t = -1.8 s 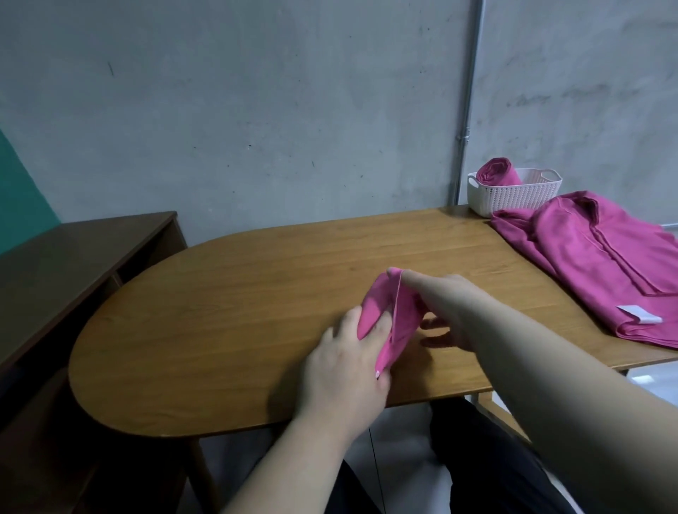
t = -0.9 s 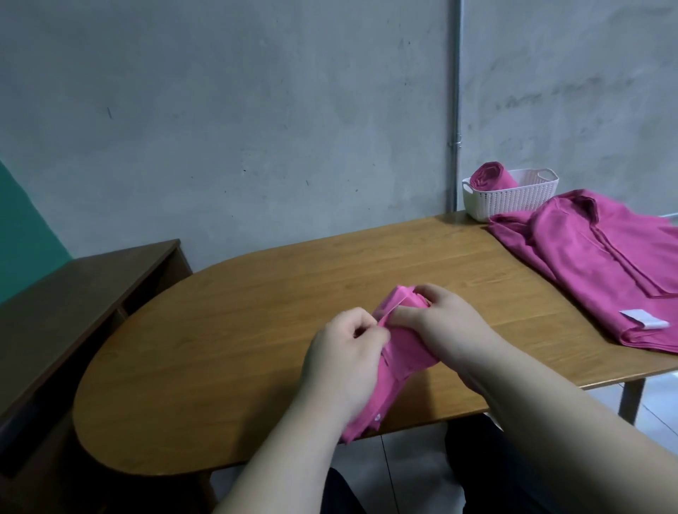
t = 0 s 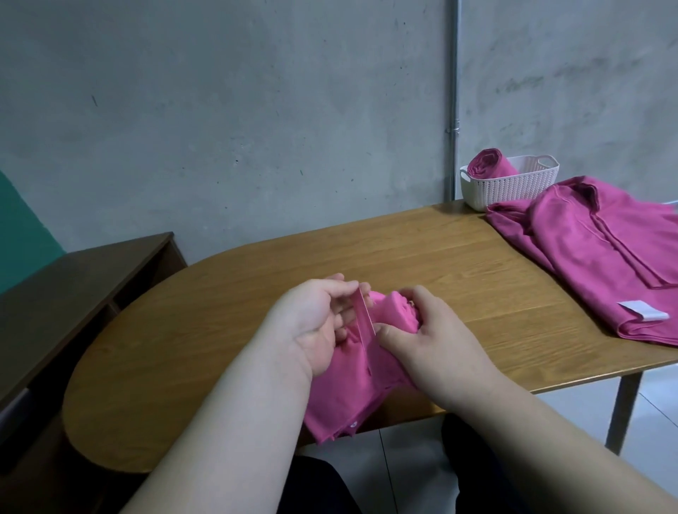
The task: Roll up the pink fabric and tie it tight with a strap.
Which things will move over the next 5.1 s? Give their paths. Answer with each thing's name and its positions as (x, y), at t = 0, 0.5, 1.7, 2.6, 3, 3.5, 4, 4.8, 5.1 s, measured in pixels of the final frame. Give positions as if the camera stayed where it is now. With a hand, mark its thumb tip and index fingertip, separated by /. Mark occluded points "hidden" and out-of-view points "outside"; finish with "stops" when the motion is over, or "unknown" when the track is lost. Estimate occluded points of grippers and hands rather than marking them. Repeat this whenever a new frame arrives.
rolled pink fabric with strap: (360, 362) (365, 330) (379, 318) (378, 324) (380, 321) (380, 320) (386, 307) (402, 296) (417, 277)
left hand: (354, 288)/(347, 275) (336, 310)/(325, 282) (359, 343)/(358, 282) (358, 299)/(364, 289) (386, 310)/(376, 321) (357, 309)/(358, 319) (387, 313)/(372, 318) (391, 313)/(378, 275) (395, 304)/(390, 252)
right hand: (375, 329)/(386, 305) (375, 330)/(400, 280) (397, 283)/(397, 320) (395, 308)/(384, 297) (407, 315)/(385, 299) (405, 313)/(386, 297) (409, 296)/(405, 282) (421, 271)/(415, 278) (435, 242)/(427, 265)

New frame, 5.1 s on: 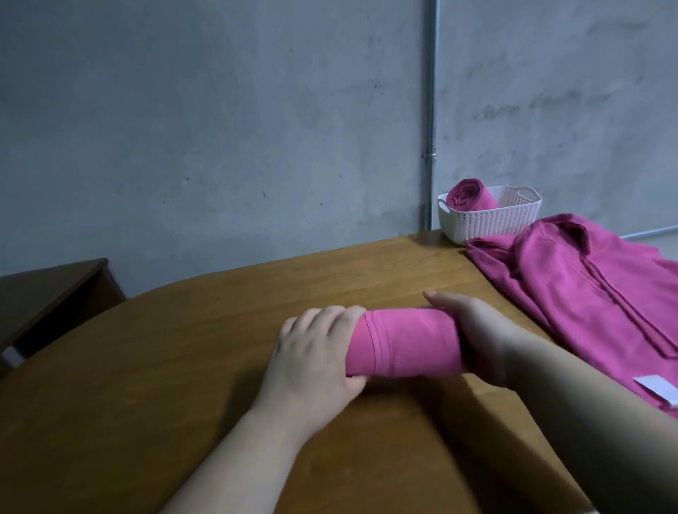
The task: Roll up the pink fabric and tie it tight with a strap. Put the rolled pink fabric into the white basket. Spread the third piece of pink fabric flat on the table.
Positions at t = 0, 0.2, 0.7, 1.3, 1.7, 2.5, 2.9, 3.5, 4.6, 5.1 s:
rolled pink fabric with strap: (394, 342) (410, 297) (497, 207) (502, 176) (519, 162) stops
large pink fabric: (599, 297) (599, 297) (599, 297) (599, 297) (599, 297) (609, 299) (639, 204) (228, 316) (292, 141) (287, 143)
left hand: (367, 378)/(361, 309) (404, 337)/(380, 286) (498, 237)/(464, 218) (491, 196)/(487, 185) (509, 217)/(507, 212) (527, 264)/(528, 266) (471, 193)/(455, 175) (88, 67)/(77, 75) outside outside
right hand: (417, 296)/(406, 321) (414, 331)/(417, 251) (492, 223)/(493, 236) (519, 158)/(521, 174) (535, 184)/(539, 201) (609, 253)/(605, 255) (542, 93)/(537, 103) outside outside outside

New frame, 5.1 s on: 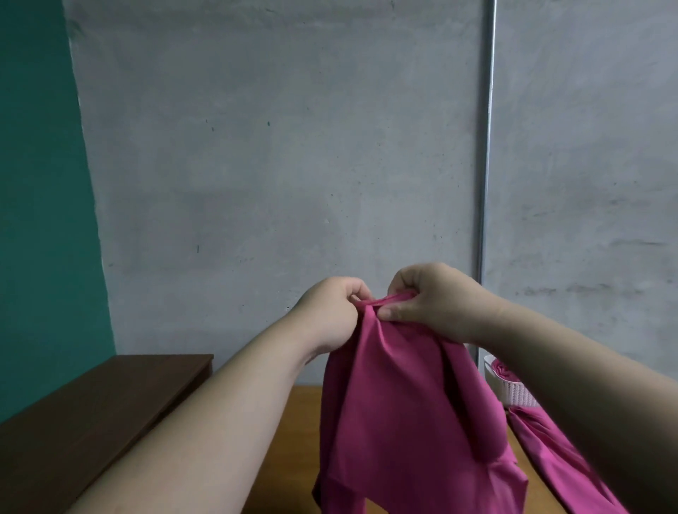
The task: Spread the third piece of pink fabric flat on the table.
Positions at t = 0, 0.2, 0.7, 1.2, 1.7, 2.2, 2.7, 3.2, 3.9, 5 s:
large pink fabric: (413, 413) (406, 397) (392, 389) (425, 395) (391, 404) (401, 398) (399, 395) (399, 398) (398, 402) (382, 398)
left hand: (365, 312)/(377, 313) (364, 290)/(376, 298) (327, 307)/(339, 310) (358, 286)/(352, 295) (355, 294)/(347, 318) (375, 282)/(381, 284) (382, 292)/(390, 271) (365, 318)/(363, 322) (371, 327)/(368, 344) (361, 341)/(359, 357)
right hand: (377, 310)/(391, 307) (380, 275)/(388, 283) (373, 262)/(379, 277) (393, 248)/(393, 257) (388, 278)/(396, 281) (389, 259)/(385, 262) (403, 250)/(400, 258) (413, 254)/(423, 270) (413, 262)/(423, 275) (400, 280)/(403, 295)

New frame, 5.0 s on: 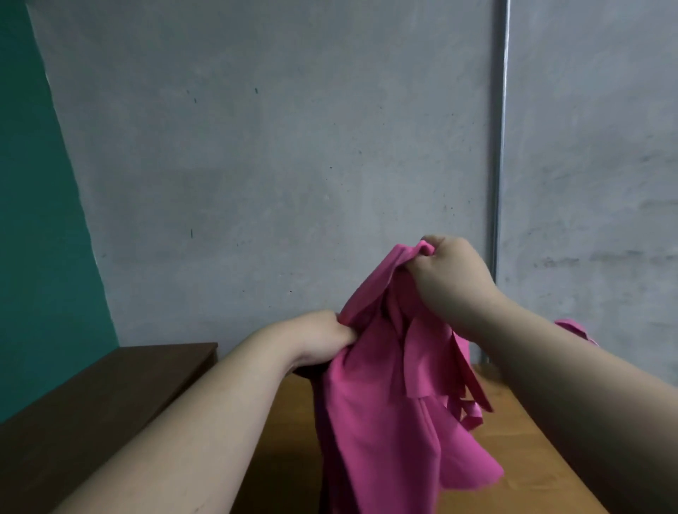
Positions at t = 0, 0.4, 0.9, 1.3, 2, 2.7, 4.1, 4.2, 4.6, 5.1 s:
large pink fabric: (394, 392) (377, 385) (367, 375) (367, 362) (365, 401) (318, 190) (330, 484) (329, 473) (355, 409) (359, 401)
left hand: (368, 329)/(367, 348) (353, 282)/(342, 319) (301, 261)/(313, 269) (313, 207)/(310, 221) (258, 338)/(262, 355) (263, 175)/(277, 133) outside (311, 507)/(316, 496) (324, 412)/(335, 402) (298, 416)/(298, 420)
right hand: (411, 258)/(416, 275) (393, 270)/(407, 291) (409, 221)/(415, 243) (371, 216)/(398, 219) (427, 287)/(415, 298) (423, 121)/(405, 116) outside outside/(368, 499) (370, 418)/(370, 404) (411, 402)/(407, 403)

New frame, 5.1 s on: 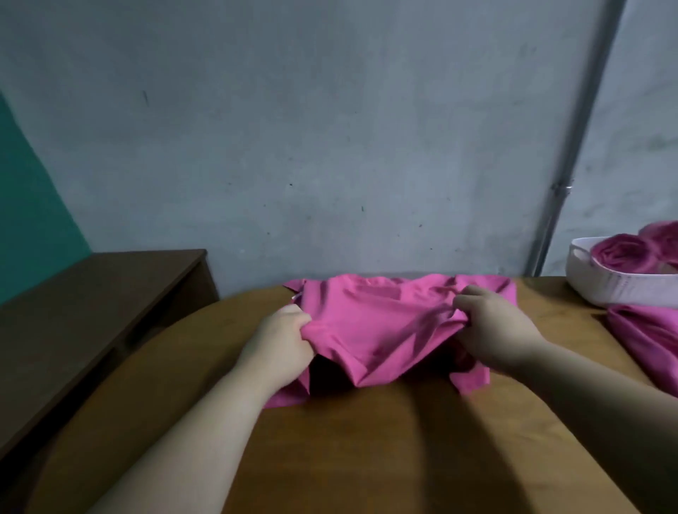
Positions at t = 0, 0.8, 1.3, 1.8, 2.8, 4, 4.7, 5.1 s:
large pink fabric: (387, 323) outside (400, 387) (362, 340) (393, 448) (347, 354) (349, 353) (343, 359)
left hand: (300, 340)/(300, 345) outside (253, 412)/(243, 388) (236, 353)/(187, 338) outside/(187, 498) (272, 286)/(267, 296) (268, 298)/(266, 267) (244, 300)/(223, 292)
right hand: (459, 326)/(453, 326) outside (374, 441)/(391, 386) (360, 347)/(369, 318) outside/(416, 447) (297, 322)/(304, 300) stops

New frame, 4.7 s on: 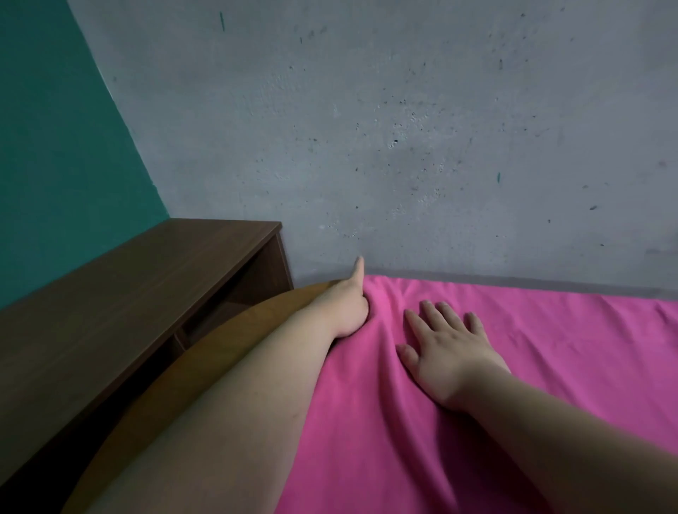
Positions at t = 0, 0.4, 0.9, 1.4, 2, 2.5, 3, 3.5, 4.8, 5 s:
large pink fabric: (477, 397) (463, 403) (450, 394) (430, 381) (484, 394) (527, 400) (581, 414) (565, 406) (613, 415) (618, 411)
left hand: (357, 296)/(357, 253) (325, 294)/(299, 279) (310, 279)/(302, 287) (354, 289)/(338, 275) (506, 331)/(474, 293) (506, 321)/(492, 287) outside outside/(677, 322) outside/(644, 315) (653, 344)/(602, 317)
right hand: (399, 340)/(407, 305) (397, 340)/(406, 306) (392, 340)/(403, 301) (414, 298)/(429, 276) (619, 328)/(636, 312) outside outside outside outside outside

